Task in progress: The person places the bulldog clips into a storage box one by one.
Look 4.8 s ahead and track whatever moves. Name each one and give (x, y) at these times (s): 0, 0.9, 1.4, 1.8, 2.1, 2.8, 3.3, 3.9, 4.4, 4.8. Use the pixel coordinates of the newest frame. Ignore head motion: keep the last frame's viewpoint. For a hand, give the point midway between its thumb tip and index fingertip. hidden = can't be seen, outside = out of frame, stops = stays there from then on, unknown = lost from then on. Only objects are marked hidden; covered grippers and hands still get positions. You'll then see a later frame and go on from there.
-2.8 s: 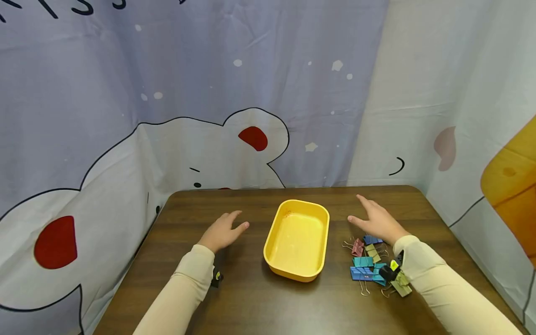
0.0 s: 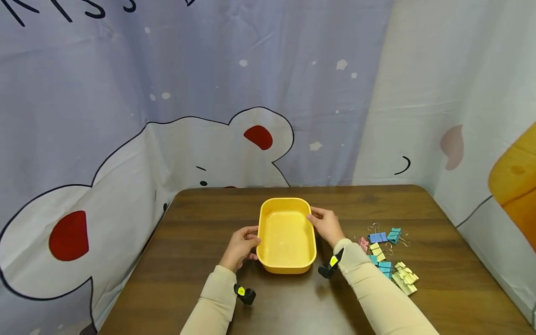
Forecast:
blue bulldog clip: (378, 237) (378, 237) (378, 237) (378, 237) (378, 237) (378, 237) (374, 237) (372, 227) (357, 217) (339, 211)
right hand: (308, 211) (307, 210) (316, 204) (344, 194) (362, 199) (369, 220) (367, 221) (365, 212) (351, 202) (336, 195)

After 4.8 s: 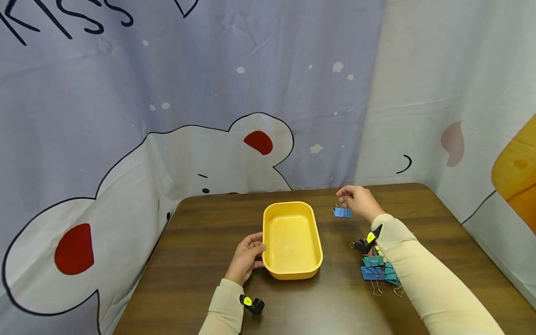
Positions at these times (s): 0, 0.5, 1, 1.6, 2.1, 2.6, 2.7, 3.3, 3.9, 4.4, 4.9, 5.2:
blue bulldog clip: (343, 212) (317, 207) (295, 206) (284, 214) (279, 227) stops
right hand: (339, 197) (318, 193) (299, 192) (287, 199) (290, 195) (310, 185) (318, 185) (363, 185) (402, 194) (415, 205) (415, 216) (411, 221)

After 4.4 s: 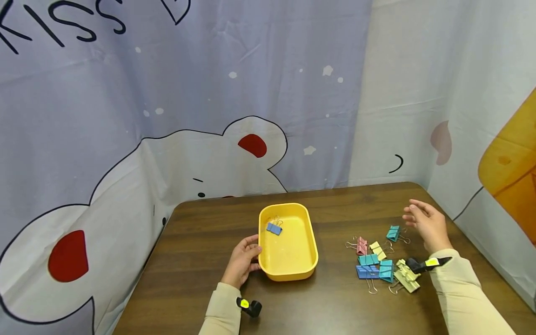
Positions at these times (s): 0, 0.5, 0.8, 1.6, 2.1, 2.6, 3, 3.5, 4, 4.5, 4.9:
teal bulldog clip: (393, 234) (393, 234) (393, 234) (393, 234) (390, 228) (380, 219) (361, 212) (333, 206) (314, 205) (298, 206) (295, 210)
right hand: (407, 203) (408, 214) (404, 219) (400, 224) (399, 222) (388, 213) (369, 205) (340, 200) (321, 200) (305, 201) (301, 203)

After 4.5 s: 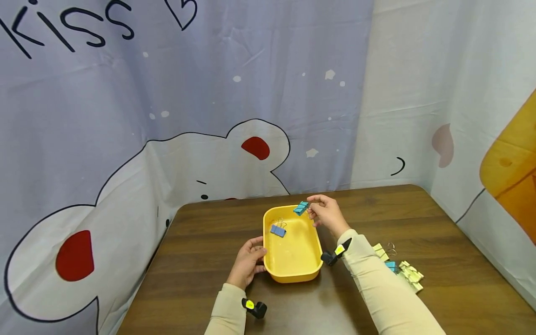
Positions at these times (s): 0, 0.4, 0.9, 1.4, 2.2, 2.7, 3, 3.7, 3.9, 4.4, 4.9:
teal bulldog clip: (301, 207) (297, 211) (293, 229) stops
right hand: (308, 203) (304, 205) (311, 207) (326, 205) (385, 210) (394, 222) (394, 226) (389, 234) (388, 235) (388, 236) (388, 229)

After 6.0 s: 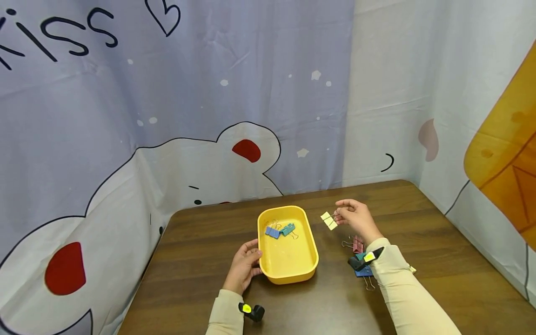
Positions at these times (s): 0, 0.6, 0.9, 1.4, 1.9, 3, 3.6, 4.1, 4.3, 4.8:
pale yellow bulldog clip: (328, 221) (299, 227) (288, 231) (275, 237) (271, 242) (277, 253) stops
right hand: (336, 206) (305, 211) (293, 214) (280, 222) (275, 224) (292, 216) (331, 215) (347, 224) (348, 229) (347, 233)

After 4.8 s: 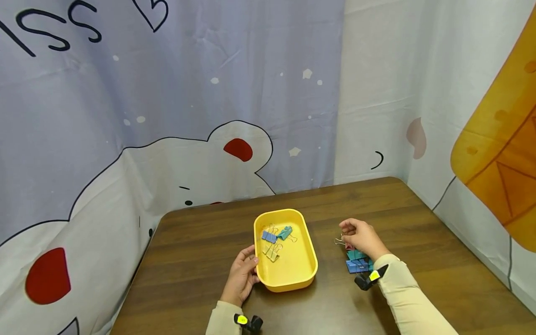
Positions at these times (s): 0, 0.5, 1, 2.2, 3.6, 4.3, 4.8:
pink bulldog clip: (348, 246) (348, 245) (344, 234) (299, 222) (297, 235) stops
right hand: (339, 231) (342, 234) (339, 223) (299, 213) (308, 213) (342, 211) (350, 219)

